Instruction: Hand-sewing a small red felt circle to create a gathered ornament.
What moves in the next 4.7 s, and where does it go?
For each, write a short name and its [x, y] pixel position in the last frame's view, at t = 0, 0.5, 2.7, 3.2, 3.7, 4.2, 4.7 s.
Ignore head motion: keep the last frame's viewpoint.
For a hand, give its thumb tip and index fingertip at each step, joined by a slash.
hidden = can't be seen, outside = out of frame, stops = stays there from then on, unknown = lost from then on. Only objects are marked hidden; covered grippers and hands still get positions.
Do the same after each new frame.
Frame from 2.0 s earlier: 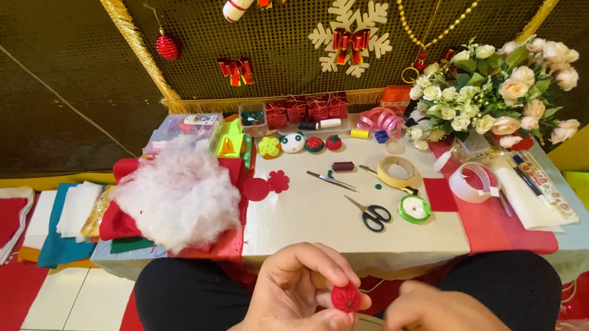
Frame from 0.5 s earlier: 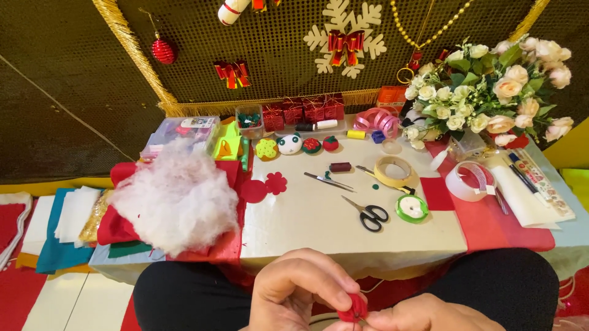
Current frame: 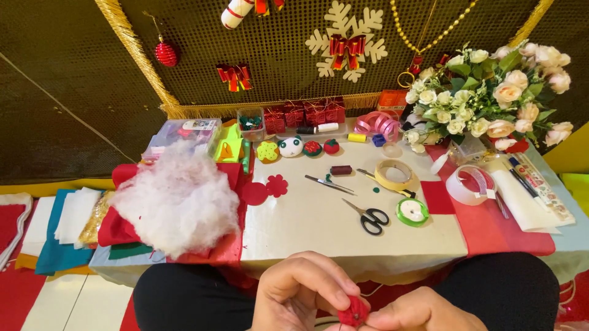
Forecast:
small red gathered felt ball: [353, 312] [355, 303] [366, 301] [382, 328] [369, 322] outside outside
left hand: [355, 324]/[342, 298] [358, 317]/[346, 291] [370, 296]/[371, 291] [386, 323]/[388, 316] [382, 322]/[378, 318] outside outside/[393, 326]

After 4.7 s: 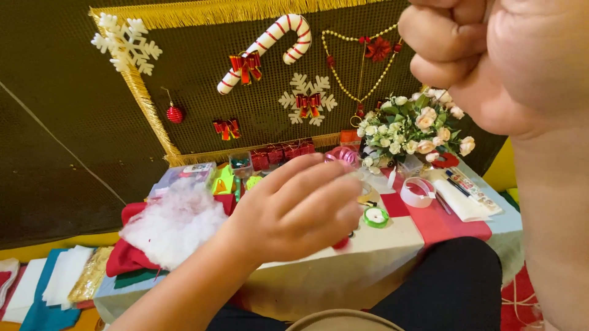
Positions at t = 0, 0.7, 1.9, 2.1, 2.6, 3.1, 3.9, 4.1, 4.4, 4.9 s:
small red gathered felt ball: [341, 243] [360, 281] [375, 300] [379, 305] [379, 308] [377, 305] [375, 300] [375, 299] [374, 297] [371, 290]
sewing needle with thread: [441, 159] [404, 238] hidden hidden [428, 293] [431, 290] [413, 277] [413, 276] [410, 275] [385, 288]
left hand: [357, 211]/[361, 200] [347, 271]/[357, 242] [380, 322]/[368, 277] [384, 324]/[375, 284] [383, 329]/[377, 285] [377, 324]/[376, 284] [370, 312]/[373, 274] [369, 310]/[375, 274] [364, 308]/[374, 273] [361, 294]/[369, 266]
right hand: outside/[486, 6] [396, 279]/[386, 230] [423, 294]/[412, 281] [417, 299]/[412, 286] [406, 303]/[404, 288] [372, 299]/[402, 283] [397, 294]/[395, 281] [399, 294]/[395, 281] [401, 294]/[390, 280] [402, 276]/[387, 271]

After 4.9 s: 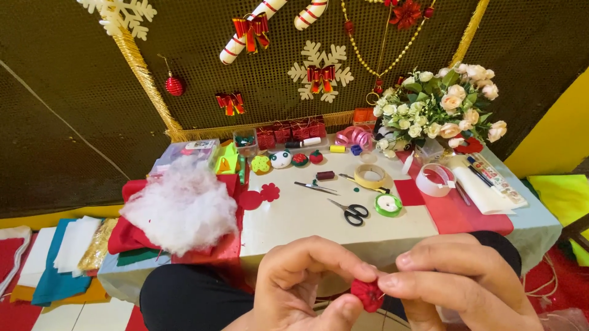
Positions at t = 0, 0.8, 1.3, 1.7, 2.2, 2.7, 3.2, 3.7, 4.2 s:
small red gathered felt ball: [367, 294] [365, 292] [364, 292] [363, 294] [361, 292] [359, 292] [360, 292] [359, 292] [356, 288]
sewing needle with thread: [382, 293] [378, 295] [376, 294] [375, 294] [373, 291] [371, 288] [373, 290] [372, 289] [368, 278]
left hand: [357, 298]/[366, 271] [354, 292]/[368, 270] [354, 293]/[364, 269] [350, 293]/[363, 269] [351, 291]/[363, 269] [348, 293]/[361, 270] [348, 290]/[361, 268] stops
right hand: [398, 281]/[383, 276] [402, 288]/[390, 279] [396, 285]/[383, 274] [396, 283]/[383, 275] [392, 284]/[375, 277] [396, 271]/[371, 267] [398, 272]/[372, 267] [396, 275]/[373, 266] [386, 273]/[368, 263]

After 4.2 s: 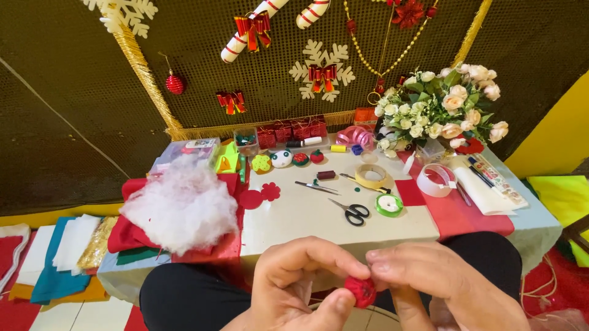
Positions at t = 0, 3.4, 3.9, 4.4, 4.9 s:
small red gathered felt ball: [361, 291] [333, 274] [333, 276] [343, 284] [345, 294]
sewing needle with thread: [372, 280] hidden hidden hidden [368, 297]
left hand: [350, 291]/[363, 268] [314, 267]/[319, 267] [314, 270]/[319, 271] [326, 293]/[330, 285] [332, 302]/[335, 295]

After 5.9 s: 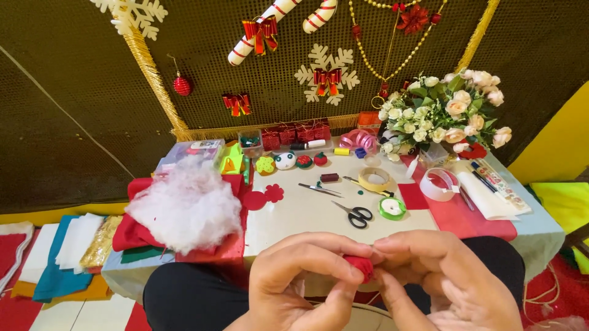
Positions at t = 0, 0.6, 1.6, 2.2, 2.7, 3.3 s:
small red gathered felt ball: [359, 268] [353, 271] [348, 281] [355, 290] [358, 286] [354, 261]
left hand: [353, 276]/[359, 275] [348, 277]/[354, 282] [347, 282]/[345, 289] [354, 293]/[351, 296] [356, 290]/[357, 293] [352, 269]/[354, 269]
right hand: [378, 272]/[377, 246] [384, 297]/[385, 272] [492, 315]/[497, 303] [398, 283]/[377, 269] [384, 276]/[374, 258] [382, 288]/[371, 265]

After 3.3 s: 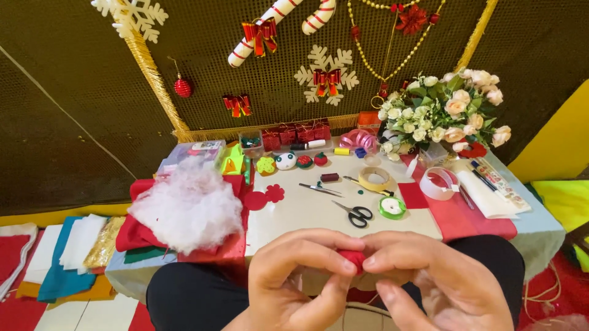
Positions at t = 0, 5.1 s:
small red gathered felt ball: [352, 261] [324, 304]
left hand: [350, 269]/[351, 270] [355, 329]/[328, 283]

